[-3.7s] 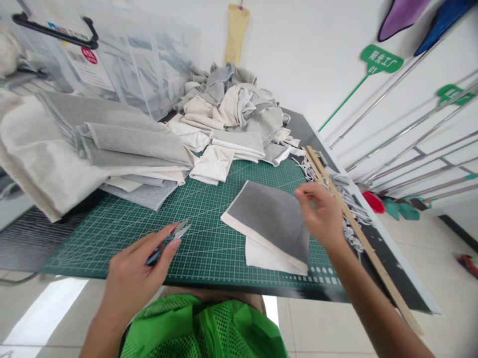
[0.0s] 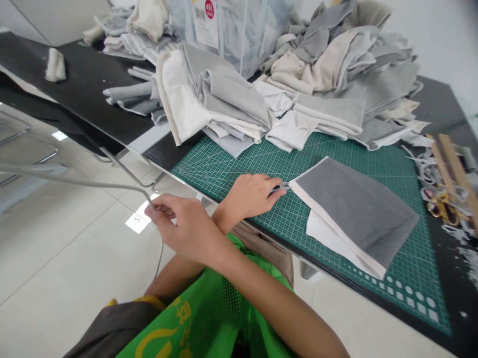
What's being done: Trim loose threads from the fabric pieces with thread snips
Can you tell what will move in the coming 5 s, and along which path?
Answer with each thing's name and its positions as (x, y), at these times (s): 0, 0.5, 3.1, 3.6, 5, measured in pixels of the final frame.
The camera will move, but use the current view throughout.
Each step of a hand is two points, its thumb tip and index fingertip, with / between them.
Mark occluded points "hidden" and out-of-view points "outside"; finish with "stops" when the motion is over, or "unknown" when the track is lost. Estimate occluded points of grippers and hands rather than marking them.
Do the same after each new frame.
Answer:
blue-handled thread snips: (277, 188) (279, 188) (272, 185) (262, 174) (266, 180)
folded grey fabric piece with cream hem: (353, 214) (353, 214) (353, 214) (337, 214) outside
left hand: (283, 192)/(279, 184) (283, 192)/(277, 186) (279, 189)/(278, 176) (270, 176)/(266, 166) (271, 181)/(270, 172)
right hand: (143, 210)/(143, 216) (146, 211)/(146, 214) (261, 266)/(254, 260) (373, 200)/(381, 181) outside

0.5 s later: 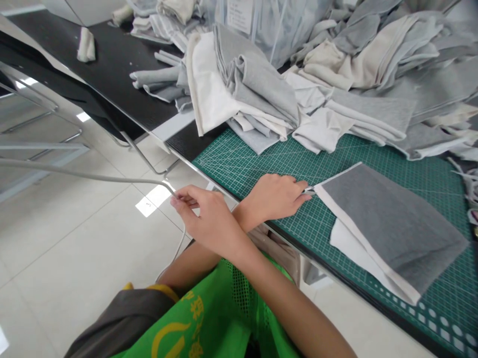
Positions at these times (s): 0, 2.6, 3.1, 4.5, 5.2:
blue-handled thread snips: (305, 191) (298, 186) (288, 174) (291, 180) (293, 181)
folded grey fabric piece with cream hem: (388, 229) (388, 229) (364, 225) outside (251, 62)
left hand: (311, 195)/(302, 188) (306, 192)/(305, 178) (297, 177)/(291, 165) (297, 182)/(295, 172) (296, 182)/(298, 173)
right hand: (171, 200)/(170, 202) (286, 273)/(281, 266) (413, 216)/(425, 196) unknown

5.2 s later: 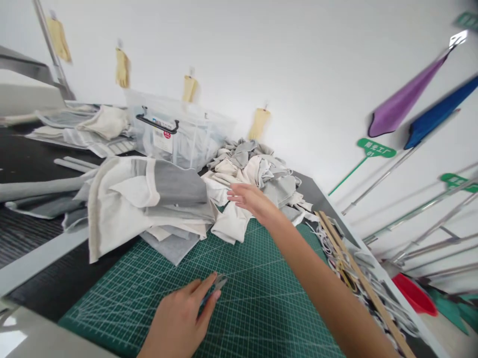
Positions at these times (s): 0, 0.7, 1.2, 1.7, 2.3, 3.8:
blue-handled thread snips: (213, 289) hidden hidden (213, 290) (189, 296) outside
pale grey-white fabric piece: (281, 187) (281, 187) (276, 180) (295, 178) (357, 277) outside
right hand: (229, 186)/(226, 187) (272, 181)/(274, 180) (274, 157)/(276, 158) (327, 126)/(329, 124) (379, 167)/(383, 162) outside

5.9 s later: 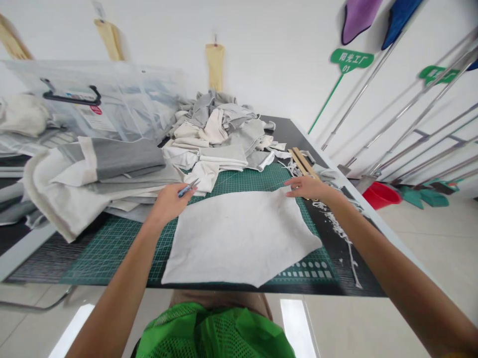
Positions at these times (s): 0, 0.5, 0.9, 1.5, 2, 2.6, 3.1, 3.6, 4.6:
blue-handled thread snips: (187, 189) (153, 223) (137, 233) (145, 248) (152, 258) (162, 263) (175, 269) (180, 267) (181, 266)
left hand: (198, 189)/(192, 196) (163, 225)/(171, 217) (145, 236)/(157, 229) (151, 248)/(165, 239) (159, 258)/(173, 249) (154, 268)/(176, 251) (171, 276)/(178, 251) (180, 269)/(181, 250) (179, 272)/(180, 252)
right hand: (285, 193)/(284, 185) (207, 270)/(203, 257) (165, 286)/(164, 278) (176, 264)/(176, 260) (180, 261)/(181, 258) (186, 260)/(187, 256) (189, 259)/(187, 258) stops

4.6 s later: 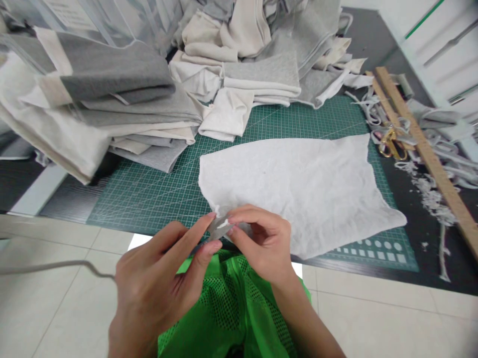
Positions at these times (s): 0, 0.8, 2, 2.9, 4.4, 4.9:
blue-handled thread snips: (212, 234) (212, 232) (210, 232) (208, 237) (168, 237) (177, 240)
pale grey-white fabric piece: (297, 191) (298, 192) (296, 192) (296, 193) (279, 195) (279, 194)
left hand: (210, 239)/(210, 217) (209, 238)/(210, 219) (209, 241)/(207, 221) (208, 239)/(212, 222) (171, 237)/(179, 221) (183, 245)/(179, 218)
right hand: (227, 227)/(223, 224) (226, 226)/(223, 225) (225, 228)/(222, 226) (225, 228)/(222, 227) (198, 227)/(188, 225) (201, 229)/(191, 227)

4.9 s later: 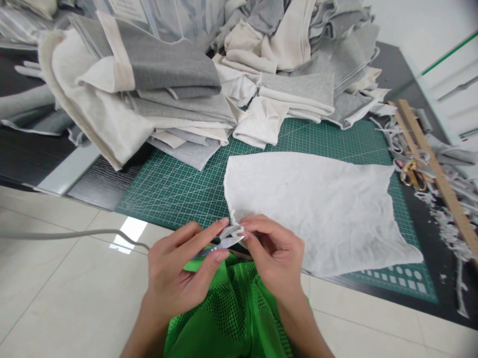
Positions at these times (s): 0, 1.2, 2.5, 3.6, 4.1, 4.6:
left hand: (222, 247)/(226, 219) (224, 242)/(230, 225) (220, 242)/(228, 227) (222, 244)/(228, 226) (222, 244)/(230, 229) (221, 242)/(230, 233)

